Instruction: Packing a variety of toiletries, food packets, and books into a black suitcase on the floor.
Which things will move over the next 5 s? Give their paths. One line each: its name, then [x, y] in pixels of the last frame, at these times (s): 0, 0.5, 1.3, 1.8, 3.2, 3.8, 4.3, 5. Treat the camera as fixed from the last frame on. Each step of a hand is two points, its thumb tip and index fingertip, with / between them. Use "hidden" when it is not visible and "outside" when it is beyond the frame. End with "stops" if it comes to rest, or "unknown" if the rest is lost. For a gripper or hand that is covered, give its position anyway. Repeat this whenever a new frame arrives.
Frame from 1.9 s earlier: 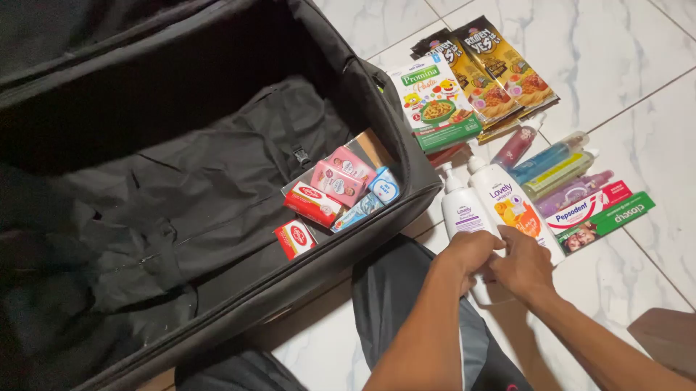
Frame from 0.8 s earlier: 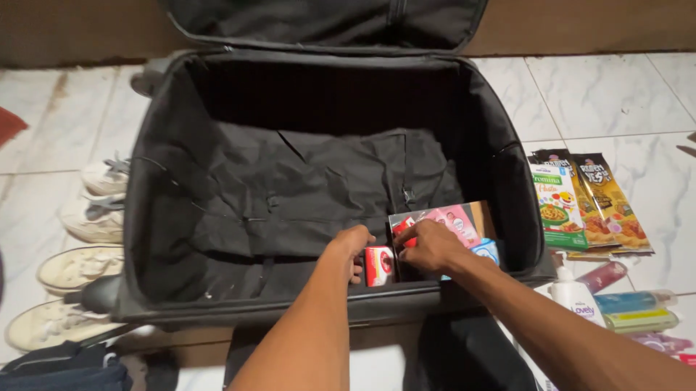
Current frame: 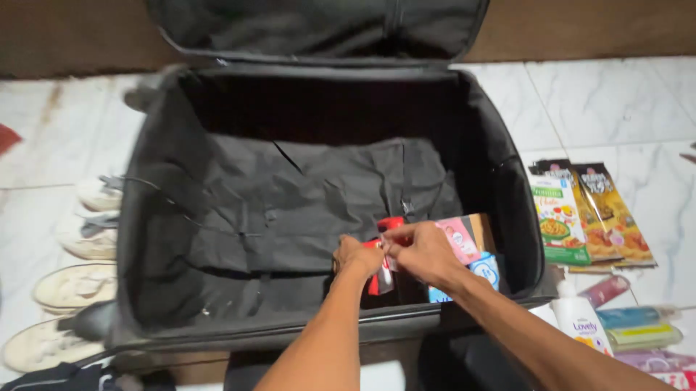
red and white soap bar: [391, 228] [452, 137] [549, 116] [477, 197] [409, 238] [488, 213] [631, 329] outside
red and white soap bar: [377, 272] [380, 144] [433, 103] [422, 176] hidden [368, 261] stops
left hand: [388, 244]/[348, 244] [381, 131]/[410, 138] [521, 87]/[533, 94] [496, 209]/[477, 208] [409, 251]/[410, 238] [492, 234]/[465, 203] [650, 334]/[620, 302] [607, 302]/[585, 283]
right hand: [387, 248]/[386, 234] [476, 174]/[499, 127] [661, 161]/[625, 102] [502, 221]/[491, 211] [423, 252]/[417, 228] [528, 261]/[519, 233] [648, 360]/[634, 347] outside

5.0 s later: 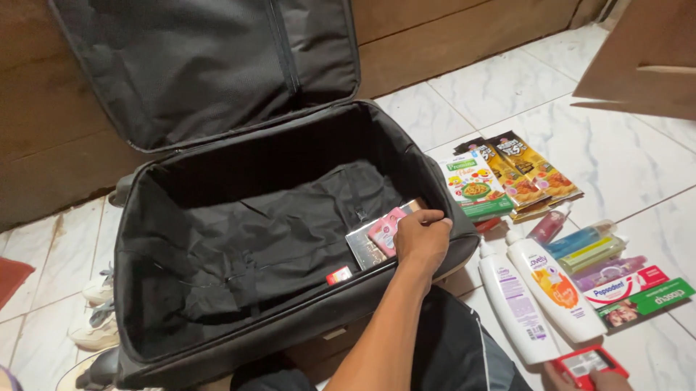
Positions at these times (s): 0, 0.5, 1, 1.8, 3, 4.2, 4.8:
red and white soap bar: [588, 366] [610, 335] [532, 264] [507, 256] stops
red and white soap bar: [338, 276] [338, 276] [338, 276] [338, 276] [338, 282] [326, 162] [325, 113]
left hand: [446, 221]/[438, 215] [437, 220]/[434, 214] [416, 211]/[413, 201] [332, 251]/[329, 247] [289, 247]/[290, 258] [281, 152]/[298, 156] [275, 84]/[301, 80]
right hand: [580, 361]/[571, 343] [598, 334]/[597, 333] [537, 273]/[538, 274] [509, 201]/[509, 206] [322, 262]/[321, 260] [320, 151]/[309, 163] [316, 118]/[299, 112]

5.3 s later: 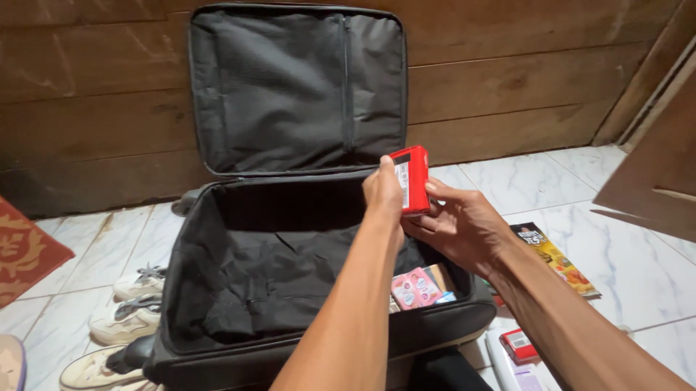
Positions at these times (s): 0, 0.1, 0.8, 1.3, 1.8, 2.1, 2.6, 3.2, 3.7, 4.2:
red and white soap bar: [410, 180] [424, 182] [536, 271] [565, 346] [554, 346] [553, 341] [537, 341] hidden hidden hidden
pink baby soap bar: [423, 286] [423, 286] [423, 286] [423, 286] [423, 286] [423, 286] [423, 286] [423, 286] [418, 275] [403, 277]
left hand: [385, 158]/[412, 167] [399, 163]/[429, 179] [517, 271]/[515, 259] [530, 301]/[523, 293] [533, 325]/[519, 321] [532, 328]/[518, 325] [553, 281]/[549, 271] [362, 254]/[358, 255] [375, 267]/[374, 274] [389, 265]/[390, 269]
right hand: [428, 183]/[408, 176] [438, 188]/[421, 182] [540, 283]/[534, 275] [567, 354]/[562, 354] [553, 358]/[553, 362] [555, 357]/[552, 361] [553, 327]/[554, 320] [412, 239]/[411, 234] [403, 272]/[411, 264] [397, 271]/[403, 261]

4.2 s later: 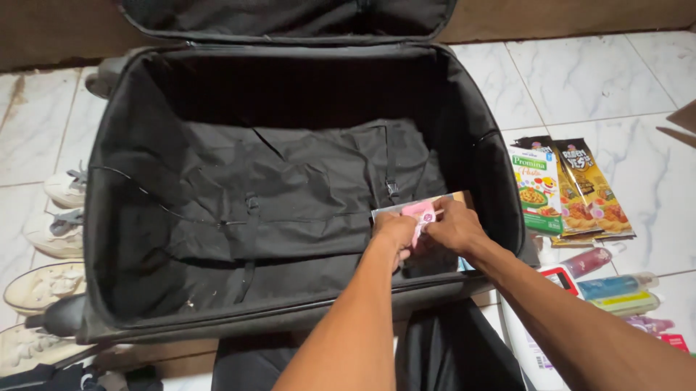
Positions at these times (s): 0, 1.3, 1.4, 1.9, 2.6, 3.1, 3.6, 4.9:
pink baby soap bar: [422, 217] outside outside outside outside outside [557, 7] [627, 361]
left hand: [415, 219]/[415, 221] outside outside outside outside [483, 29]/outside [589, 45]/outside [603, 261]/[595, 242]
right hand: [425, 228]/[432, 211] [665, 7]/outside [675, 5]/outside [664, 4]/outside [662, 27]/outside [590, 76]/outside outside [636, 368]/[622, 363]

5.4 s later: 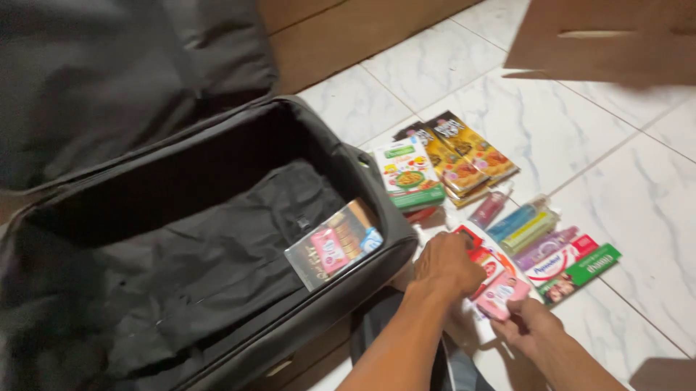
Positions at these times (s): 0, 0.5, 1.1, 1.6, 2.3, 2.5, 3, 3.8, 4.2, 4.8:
pink baby soap bar: [501, 295] [502, 289] hidden hidden hidden hidden [415, 296] stops
pink baby soap bar: [329, 249] [329, 249] [329, 249] [329, 249] [318, 250] [316, 252] [311, 254] [323, 252] [325, 237] [325, 237]
brown Hadits book: [331, 245] [331, 245] [331, 245] [331, 245] [331, 245] [331, 245] [324, 253] [308, 263] [199, 251] [141, 288]
left hand: [471, 271]/[468, 248] [467, 309]/[473, 277] [416, 212]/[426, 193] [265, 251]/[271, 255] [300, 254]/[304, 254] [300, 259]/[301, 261] [303, 269]/[300, 273] [271, 263]/[271, 264] [175, 280]/[180, 275] [135, 314]/[137, 308]
right hand: [513, 303]/[511, 302] [510, 295]/[506, 295] [489, 218]/[488, 216] [310, 208]/[311, 208] [310, 235]/[311, 237] [309, 242]/[309, 243] [323, 230]/[314, 213] [308, 250]/[301, 215] [239, 253]/[264, 238] [228, 264]/[228, 259]

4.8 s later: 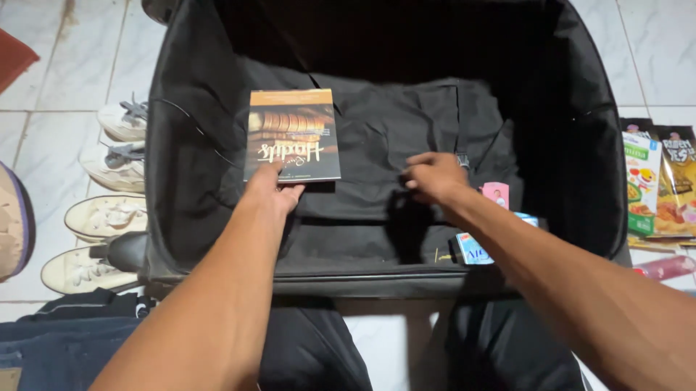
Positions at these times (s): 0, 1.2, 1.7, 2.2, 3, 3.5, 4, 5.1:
pink baby soap bar: [495, 197] [493, 194] [431, 152] [425, 165] stops
brown Hadits book: [293, 135] [306, 147] stops
blue Giv soap bar: [476, 249] [472, 248] [370, 153] [368, 161] [369, 168] stops
light blue and white baby soap bar: [526, 222] [526, 222] [526, 222] [526, 222] [500, 241] [489, 205] [439, 154] [389, 145]
light blue and white baby soap bar: hidden hidden hidden hidden hidden [502, 227] [460, 181] [415, 171]
left hand: [285, 160]/[284, 153] [476, 251]/[464, 231] [370, 170]/[365, 162] [387, 180]/[373, 171] [508, 270]/[488, 252] [480, 214]/[460, 195] [435, 163]/[426, 158] [426, 204]/[412, 176]
right hand: [412, 174]/[407, 165] [492, 198]/[495, 190] [434, 162]/[430, 149] [451, 187]/[452, 170] [519, 266]/[516, 234] [493, 218]/[493, 211] [455, 166]/[451, 162] [420, 186]/[428, 171]

